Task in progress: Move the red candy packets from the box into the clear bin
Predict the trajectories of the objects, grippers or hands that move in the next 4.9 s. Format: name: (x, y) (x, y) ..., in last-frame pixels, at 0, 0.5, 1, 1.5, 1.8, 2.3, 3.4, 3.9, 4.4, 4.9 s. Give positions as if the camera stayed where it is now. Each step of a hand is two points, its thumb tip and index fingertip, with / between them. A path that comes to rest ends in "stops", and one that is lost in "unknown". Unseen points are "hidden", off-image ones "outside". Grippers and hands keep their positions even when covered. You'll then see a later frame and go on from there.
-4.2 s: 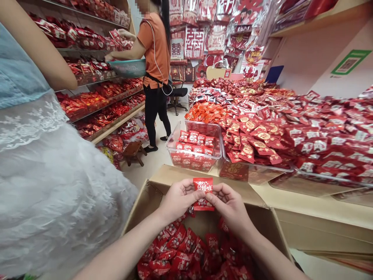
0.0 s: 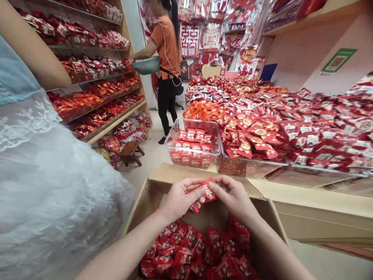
red candy packet: (205, 193) (207, 184) (200, 183) (196, 182) (204, 139) (197, 136) hidden hidden hidden hidden
left hand: (206, 189)/(207, 181) (204, 185)/(201, 174) (200, 181)/(201, 175) (198, 178)/(195, 174) (199, 139)/(203, 141) (196, 143)/(200, 132) (193, 145)/(191, 129) (188, 139)/(189, 134) (187, 139)/(191, 130) (181, 135)/(182, 135)
right hand: (210, 183)/(209, 184) (205, 194)/(205, 185) (205, 191)/(208, 188) (202, 199)/(201, 187) (211, 151)/(207, 151) (201, 135)/(203, 138) (204, 185)/(202, 188) (229, 224)/(229, 231) (233, 235)/(230, 237) (235, 239)/(232, 239)

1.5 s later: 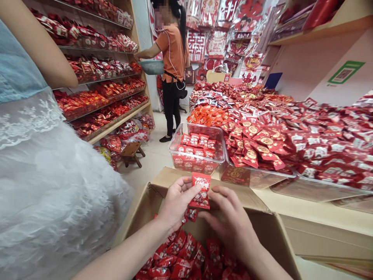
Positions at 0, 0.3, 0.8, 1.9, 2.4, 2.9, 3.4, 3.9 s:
red candy packet: (200, 191) (210, 146) (201, 141) hidden hidden hidden hidden hidden
left hand: (203, 186)/(199, 182) (205, 145)/(209, 148) (200, 148)/(204, 137) (196, 150)/(195, 133) (192, 143)/(193, 138) (191, 144)/(195, 135) (185, 140)/(186, 139) (189, 138)/(189, 140)
right hand: (206, 210)/(205, 196) (218, 159)/(213, 158) (206, 141)/(208, 143) (208, 195)/(206, 197) (233, 237)/(232, 244) (237, 249)/(233, 251) (238, 253)/(235, 253) (237, 252)/(237, 255)

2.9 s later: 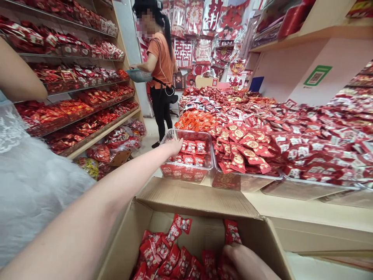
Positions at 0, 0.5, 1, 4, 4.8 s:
left hand: (180, 152)/(184, 142) (174, 148)/(176, 148) (178, 147)/(179, 149) (200, 227)/(210, 225) (202, 207)/(202, 196)
right hand: (232, 266)/(229, 268) (234, 270)/(231, 270) (233, 268)/(233, 273) (202, 268)/(201, 270) (208, 215)/(207, 208)

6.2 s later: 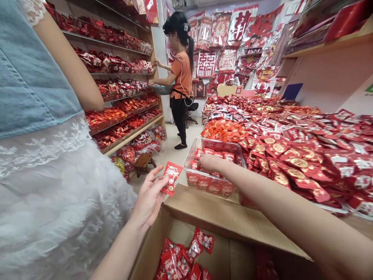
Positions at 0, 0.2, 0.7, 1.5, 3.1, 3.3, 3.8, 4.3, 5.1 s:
red candy packet: (170, 178) (176, 180) (188, 181) (197, 163) hidden hidden hidden hidden hidden
red candy packet: hidden hidden hidden hidden hidden (231, 271) (243, 232) (235, 227) (229, 219)
left hand: (168, 179)/(163, 167) (173, 180)/(169, 171) (187, 185)/(181, 172) (182, 189)/(183, 182) (187, 194)/(189, 190) (214, 212)/(216, 201) (241, 217)/(239, 212) (245, 233)/(237, 205) (239, 230)/(229, 206)
right hand: (203, 171)/(198, 171) (204, 173)/(200, 171) (195, 166)/(193, 171) (200, 164)/(198, 159) outside (243, 261)/(246, 270) (257, 225)/(262, 237) (252, 235)/(252, 238) (248, 232)/(246, 214)

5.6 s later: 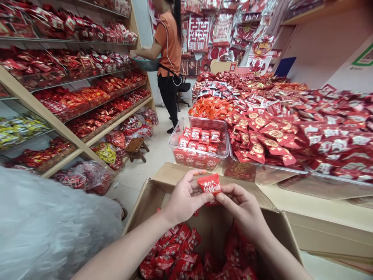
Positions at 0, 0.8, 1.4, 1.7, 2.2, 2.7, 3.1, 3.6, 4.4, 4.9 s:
red candy packet: (210, 187) (190, 140) (192, 135) hidden hidden hidden hidden hidden hidden hidden
left hand: (215, 195)/(207, 174) (182, 143)/(182, 144) (182, 145)/(185, 144) (183, 139)/(184, 141) (198, 133)/(200, 130) (207, 135)/(204, 133) (227, 148)/(235, 142) (204, 199)/(211, 196) (219, 177)/(220, 180) (220, 184)/(217, 178)
right hand: (218, 197)/(215, 193) (190, 146)/(193, 147) (193, 140)/(196, 139) (193, 203)/(194, 206) (205, 221)/(213, 224) (225, 216)/(220, 215) (230, 214)/(228, 211) (227, 235)/(216, 224) (222, 184)/(219, 182) (219, 191)/(222, 178)

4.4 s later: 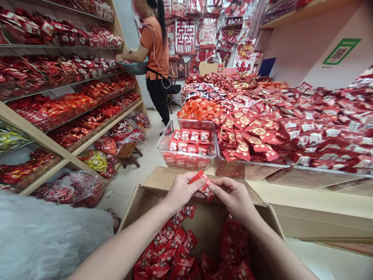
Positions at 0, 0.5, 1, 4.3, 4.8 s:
left hand: (207, 180)/(209, 183) (208, 187)/(206, 181) (203, 183)/(195, 164) (196, 213)/(205, 212) (195, 216)/(203, 213)
right hand: (210, 186)/(208, 184) (209, 194)/(211, 180) (216, 191)/(211, 180) unknown

